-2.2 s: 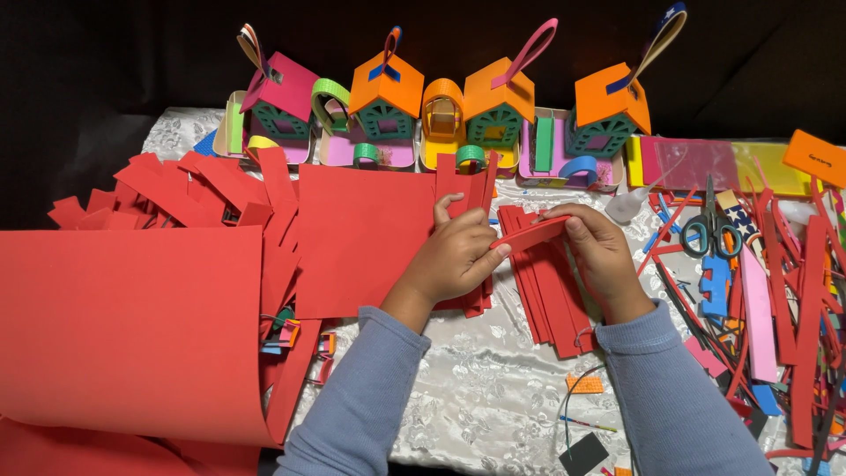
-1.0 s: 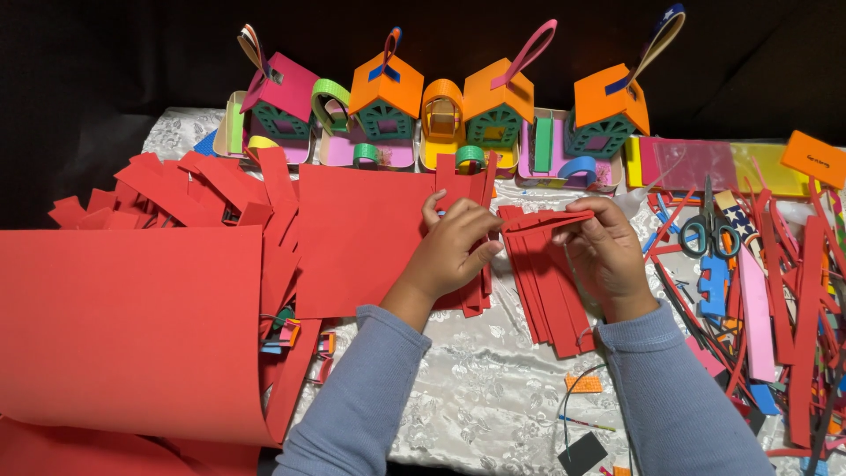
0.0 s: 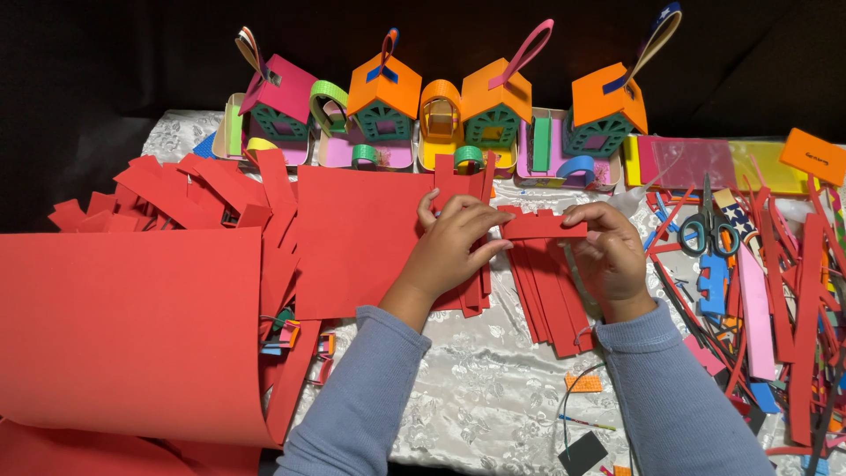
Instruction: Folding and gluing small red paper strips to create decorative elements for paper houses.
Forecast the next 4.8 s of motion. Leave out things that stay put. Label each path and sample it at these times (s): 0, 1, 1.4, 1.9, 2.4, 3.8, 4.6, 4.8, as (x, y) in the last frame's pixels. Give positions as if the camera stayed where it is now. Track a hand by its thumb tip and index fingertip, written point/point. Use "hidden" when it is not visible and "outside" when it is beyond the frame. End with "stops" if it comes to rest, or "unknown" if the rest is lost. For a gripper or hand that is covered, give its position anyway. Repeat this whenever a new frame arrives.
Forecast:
red paper strip: (543, 227) (490, 198) (495, 199) (508, 204) (507, 210) stops
small white glue bottle: (624, 204) (625, 203) (612, 184) (627, 188) (614, 196) stops
left hand: (511, 242)/(511, 217) (474, 205)/(472, 191) (481, 211)/(475, 189) (493, 221)/(490, 194) (493, 225)/(489, 203) stops
right hand: (590, 242)/(573, 223) (610, 212)/(613, 184) (609, 194)/(626, 158) (633, 187)/(635, 183) (616, 192)/(615, 188) stops

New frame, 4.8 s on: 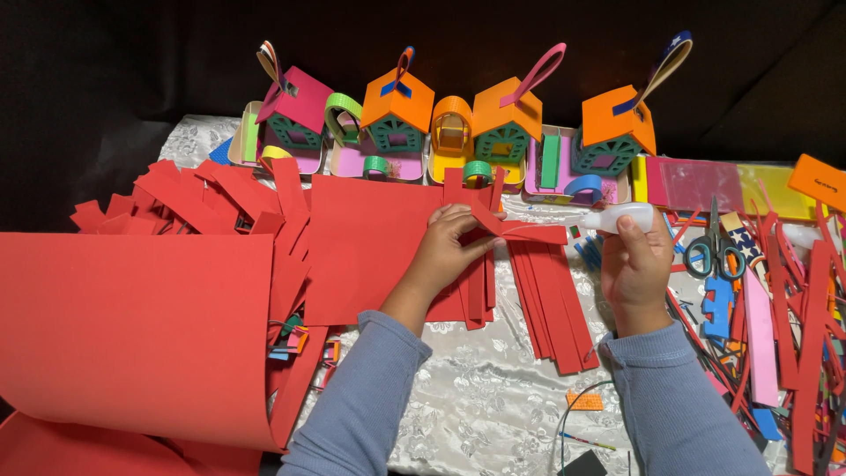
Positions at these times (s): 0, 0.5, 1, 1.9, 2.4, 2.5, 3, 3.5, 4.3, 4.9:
right hand: (624, 217)/(624, 213) (626, 218)/(626, 214) (628, 220)/(629, 213) (627, 220)/(628, 206) (630, 218)/(632, 207) (630, 218)/(632, 206) (629, 218)/(632, 203) (628, 221)/(630, 207) (630, 217)/(632, 206) (640, 210)/(666, 211)

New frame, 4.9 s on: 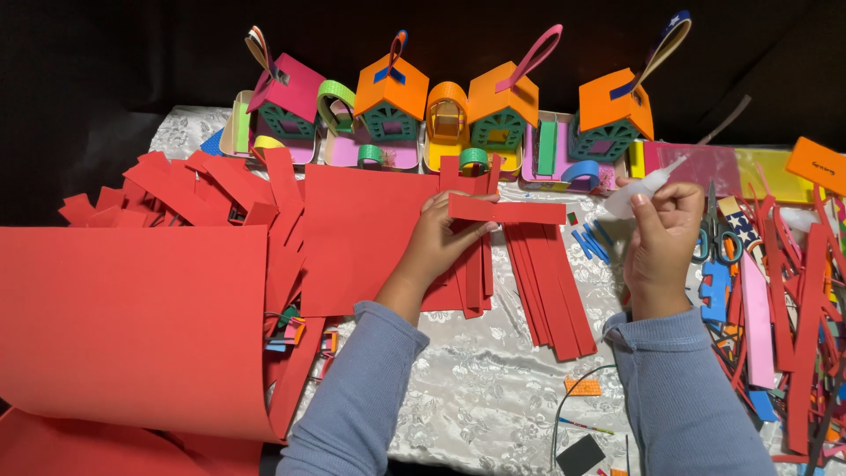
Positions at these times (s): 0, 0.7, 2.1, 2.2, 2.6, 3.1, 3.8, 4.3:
red paper strip: (506, 212) (492, 208) (498, 232) stops
small white glue bottle: (633, 196) (614, 204) stops
left hand: (494, 227)/(497, 204) (487, 221)/(480, 201) (513, 248)/(512, 220) (513, 247)/(513, 222) (514, 248)/(514, 225) (512, 245)/(510, 222) (510, 245)/(510, 226) (512, 246)/(509, 229)
right hand: (637, 195)/(664, 195) (605, 222)/(639, 213) (531, 234)/(539, 231) (529, 233)/(537, 232) (523, 232)/(533, 233) (525, 237)/(538, 233) (525, 239)/(536, 231) (524, 239)/(544, 220)

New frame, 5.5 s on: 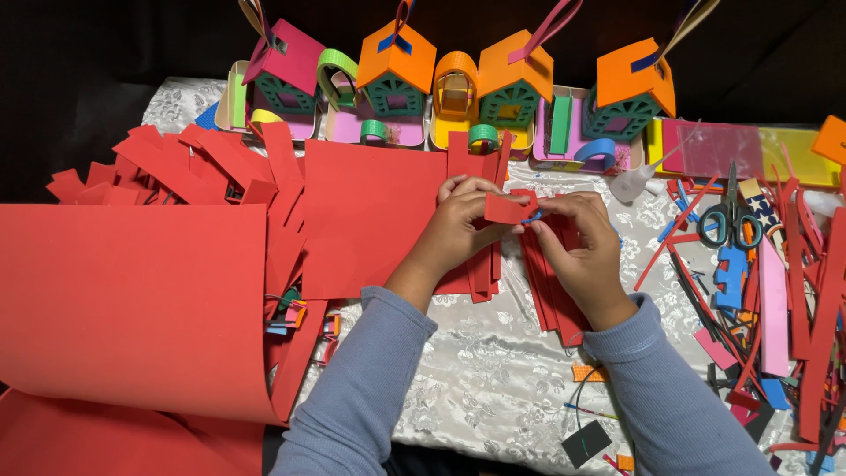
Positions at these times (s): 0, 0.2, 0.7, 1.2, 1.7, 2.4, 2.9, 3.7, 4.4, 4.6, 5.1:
tiny blue strip: (533, 218) (531, 219) (530, 220) (529, 219) (530, 220) (529, 220) (529, 219) (527, 210) (511, 219) (504, 231) (520, 209)
left hand: (519, 229)/(519, 209) (521, 230)/(521, 210) (521, 229)/(521, 204) (522, 230)/(524, 205) (522, 232)/(523, 204) (520, 230)/(521, 206) (521, 232)/(521, 209) (521, 225)/(522, 193) (476, 187)/(471, 145) (483, 188)/(476, 144) (509, 234)/(506, 184)
right hand: (533, 221)/(541, 202) (533, 220)/(537, 205) (530, 219)/(536, 211) (530, 221)/(534, 213) (529, 220)/(531, 212) (530, 218)/(530, 210) (531, 218)/(531, 210) (559, 200)/(563, 183) (556, 209)/(557, 201) (547, 217)/(548, 210) (567, 200)/(567, 185)

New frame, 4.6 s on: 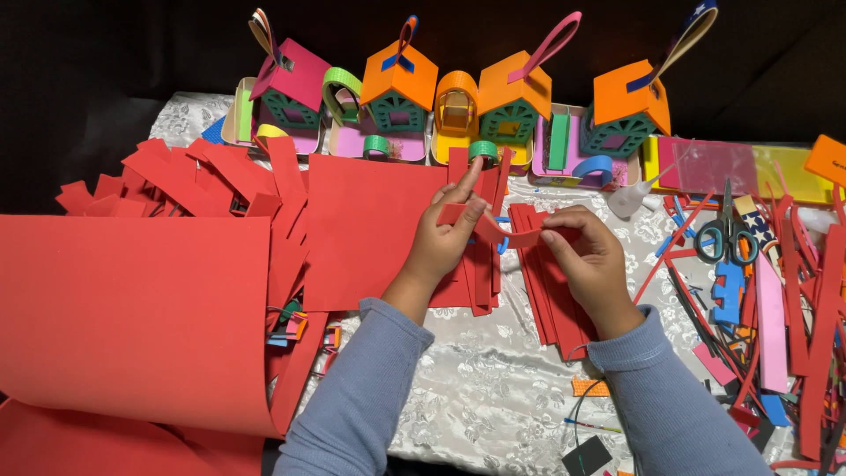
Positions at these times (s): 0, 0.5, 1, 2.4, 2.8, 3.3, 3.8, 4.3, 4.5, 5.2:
red paper strip: (497, 231) (509, 225) (521, 209) (523, 199) (525, 201) (526, 211) (498, 200) (462, 228) stops
tiny blue strip: (504, 245) (519, 223) (530, 213) (521, 199) (523, 202) (525, 214) (500, 203) (460, 231) stops
left hand: (484, 202)/(477, 160) (509, 248)/(506, 199) (502, 223)/(489, 186) (447, 181)/(468, 178) (450, 182)/(471, 178) (458, 182)/(476, 176) (468, 179)/(470, 186) (449, 184)/(447, 163) (444, 179)/(430, 140) (432, 175)/(448, 155)
right hand: (546, 231)/(547, 224) (565, 214)/(565, 200) (581, 211)/(577, 204) (599, 207)/(592, 183) (599, 207)/(593, 183) (593, 209)/(585, 187) (563, 223)/(557, 203) (542, 232)/(544, 210) (515, 265)/(514, 221) (551, 241)/(529, 202)

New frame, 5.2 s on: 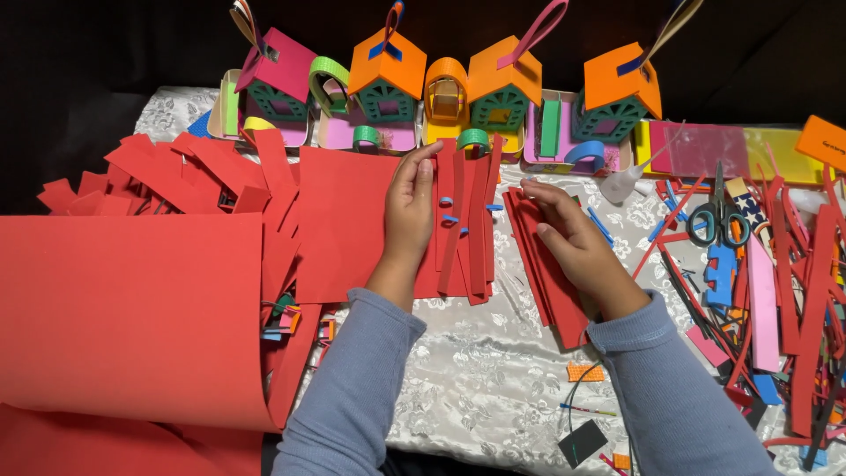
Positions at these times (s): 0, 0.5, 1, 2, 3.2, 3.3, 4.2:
red paper strip: hidden hidden (575, 266) (560, 263) (529, 222) stops
left hand: (423, 165)/(439, 144) (423, 165)/(443, 148) (419, 164)/(442, 151) (443, 177)/(460, 164) (517, 246)/(509, 233) (514, 245)/(508, 234) (516, 240)/(499, 234)
right hand: (544, 228)/(522, 190) (532, 225)/(517, 204) (562, 216)/(541, 191) (569, 203)/(573, 172) (561, 214)/(557, 182) (567, 219)/(555, 187) (562, 219)/(562, 189)

